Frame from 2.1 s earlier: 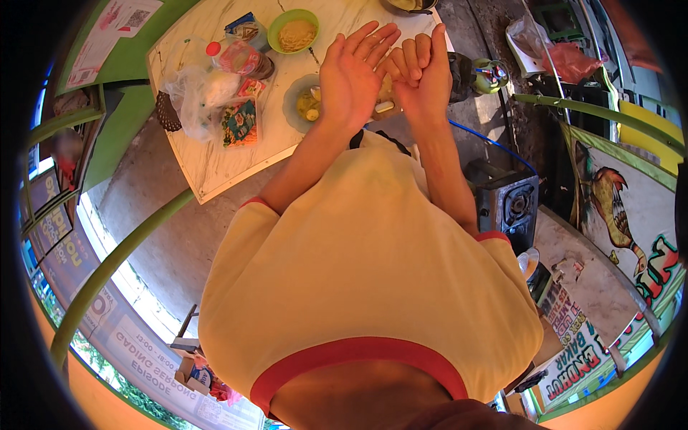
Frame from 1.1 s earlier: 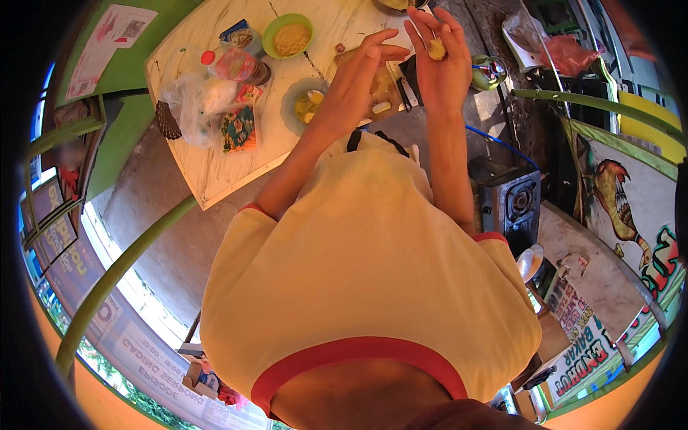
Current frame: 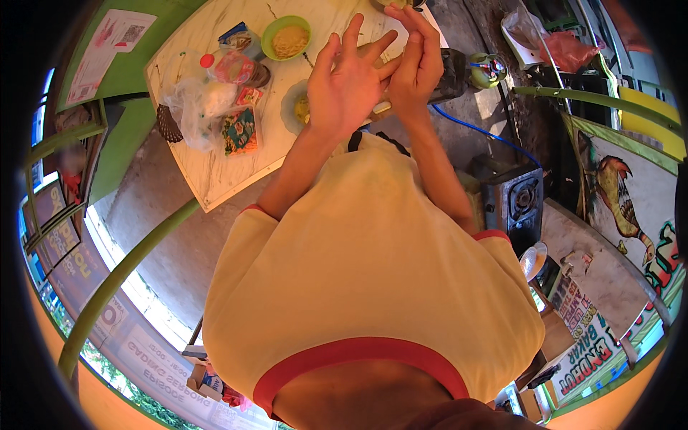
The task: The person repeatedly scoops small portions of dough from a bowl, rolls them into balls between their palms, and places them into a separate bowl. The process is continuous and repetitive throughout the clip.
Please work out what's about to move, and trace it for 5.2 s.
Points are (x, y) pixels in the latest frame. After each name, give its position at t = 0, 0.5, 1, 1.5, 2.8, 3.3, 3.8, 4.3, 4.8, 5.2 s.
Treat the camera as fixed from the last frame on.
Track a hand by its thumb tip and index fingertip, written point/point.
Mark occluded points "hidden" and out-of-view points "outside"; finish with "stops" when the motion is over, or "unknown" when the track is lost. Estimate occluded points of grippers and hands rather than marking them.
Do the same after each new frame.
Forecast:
small yellow dough ball with green flecks: hidden hidden hidden hidden (267, 196) (242, 228) (248, 228) (247, 240) (247, 235) (245, 232)
left hand: (331, 33)/(366, 13) (333, 41)/(350, 29) (374, 69)/(390, 74) (327, 82)/(362, 82) (210, 181)/(230, 96) (190, 237)/(193, 131) (246, 239)/(196, 130) (222, 227)/(207, 127) (176, 224)/(173, 139) (184, 196)/(197, 116)
right hand: (422, 31)/(411, 7) (433, 31)/(416, 53) (406, 65)/(397, 44) (346, 109)/(342, 98) (288, 196)/(258, 109) (276, 230)/(243, 115) (311, 255)/(254, 115) (289, 279)/(256, 136) (304, 252)/(234, 175) (280, 254)/(224, 170)

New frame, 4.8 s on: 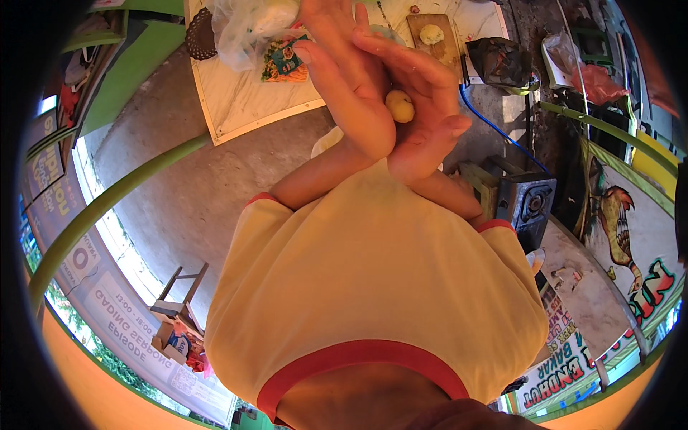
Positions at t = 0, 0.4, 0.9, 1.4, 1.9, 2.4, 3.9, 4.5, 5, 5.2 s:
small yellow dough ball with green flecks: (400, 105) (390, 104) (368, 83) (421, 54) (430, 47) (439, 40) (473, 58) (449, 43) (428, 33) (440, 32)
left hand: (302, 38)/outside (333, 12)/outside (323, 4)/outside (347, 31)/(371, 31) (350, 37)/(370, 36) (352, 38)/(373, 39) (380, 41)/(400, 46) (362, 35)/(384, 36) (340, 41)/(362, 39) (339, 44)/(360, 43)
right hand: (482, 147)/(389, 37) (479, 133)/(407, 15) (377, 104)/(368, 67) (434, 30)/(407, 24) (466, 30)/(442, 54) (456, 29)/(427, 23) (488, 44)/(466, 39) (482, 26)/(472, 54) (447, 21)/(423, 15) (456, 25)/(429, 27)

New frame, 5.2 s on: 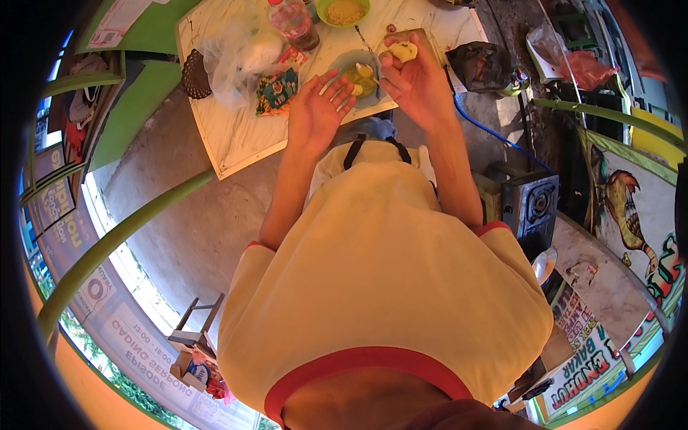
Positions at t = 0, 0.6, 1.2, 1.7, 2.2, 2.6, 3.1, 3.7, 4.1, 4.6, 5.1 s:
small yellow dough ball with green flecks: (403, 51) (429, 76) (425, 76) (413, 71) hidden hidden hidden (392, 94) (398, 100) (418, 135) (403, 155)
left hand: (315, 78)/(336, 73) (333, 73)/(353, 71) (341, 74)/(362, 74) (355, 72)/(378, 71) (366, 59)/(380, 77) (346, 54)/(390, 55) (338, 71)/(359, 64) (350, 49)/(398, 41) (341, 58)/(389, 16) (338, 121)/(396, 27) (294, 87)/(372, 25)
right hand: (417, 40)/(391, 48) (439, 44)/(430, 65) (438, 48)/(414, 52) (425, 56)/(403, 54) (441, 70)/(428, 54) (378, 89)/(376, 74) (442, 52)/(428, 80) (407, 95)/(402, 32) (453, 132)/(403, 23) (416, 135)/(433, 23) unknown

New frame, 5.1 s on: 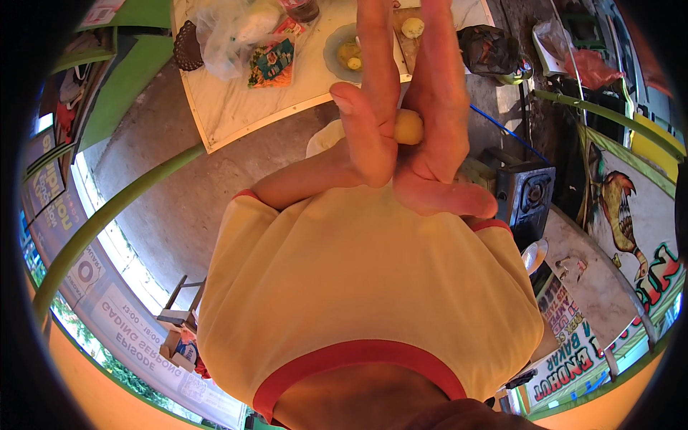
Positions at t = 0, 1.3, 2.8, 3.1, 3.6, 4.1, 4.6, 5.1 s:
small yellow dough ball with green flecks: (406, 127) hidden (392, 130) (406, 124) (438, 122) (420, 133) (421, 116) (408, 114)

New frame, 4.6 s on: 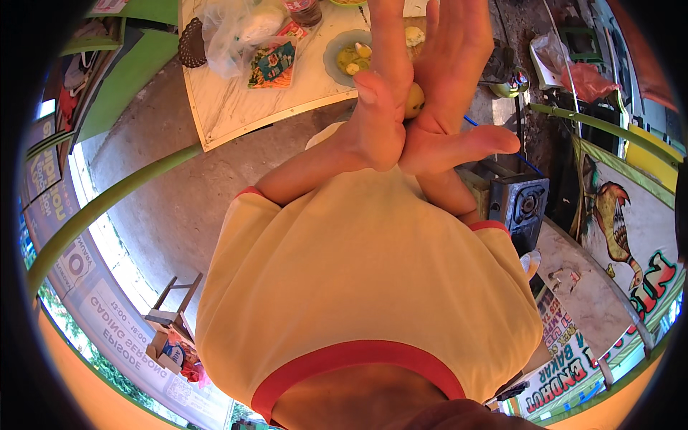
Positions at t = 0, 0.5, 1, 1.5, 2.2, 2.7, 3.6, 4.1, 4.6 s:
small yellow dough ball with green flecks: (413, 100) (399, 97) (353, 73) (343, 73) (346, 63) (361, 64) (368, 69) hidden hidden
left hand: (525, 123)/outside (390, 27)/outside (288, 4)/outside outside outside outside (355, 16)/(416, 30) (351, 56)/(337, 75) (357, 45)/(340, 56)
right hand: (446, 93)/outside (454, 89)/outside (439, 44)/(434, 5) (384, 81)/(383, 45) (364, 100)/(368, 55) (372, 96)/(378, 52) (369, 88)/(380, 58) (398, 96)/(401, 91) (396, 155)/(397, 153)

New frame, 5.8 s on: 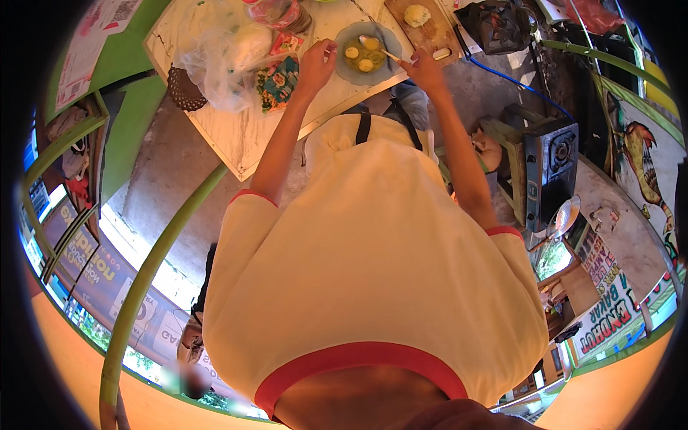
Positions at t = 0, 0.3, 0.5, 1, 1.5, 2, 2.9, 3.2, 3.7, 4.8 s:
metal spoon: (387, 53) (386, 49) (385, 48) (386, 51) (389, 58) (393, 58) (387, 60) (387, 61) (390, 52) (399, 68)
left hand: (335, 51)/(336, 45) (338, 61)/(338, 56) (339, 60)/(340, 55) (337, 61)/(337, 56) (337, 60)/(337, 53) (337, 60)/(337, 54) (339, 65)/(339, 58) (339, 66)/(339, 58) (339, 63)/(338, 55) (403, 34)/(396, 20)
right hand: (404, 60)/(413, 58) (397, 58)/(398, 58) (393, 62)/(392, 63) (401, 62)/(398, 63) (403, 65)/(401, 67) (412, 71)/(409, 71) (405, 68)/(403, 69) (402, 67)/(400, 68) (400, 61)/(403, 62) (421, 19)/(422, 10)

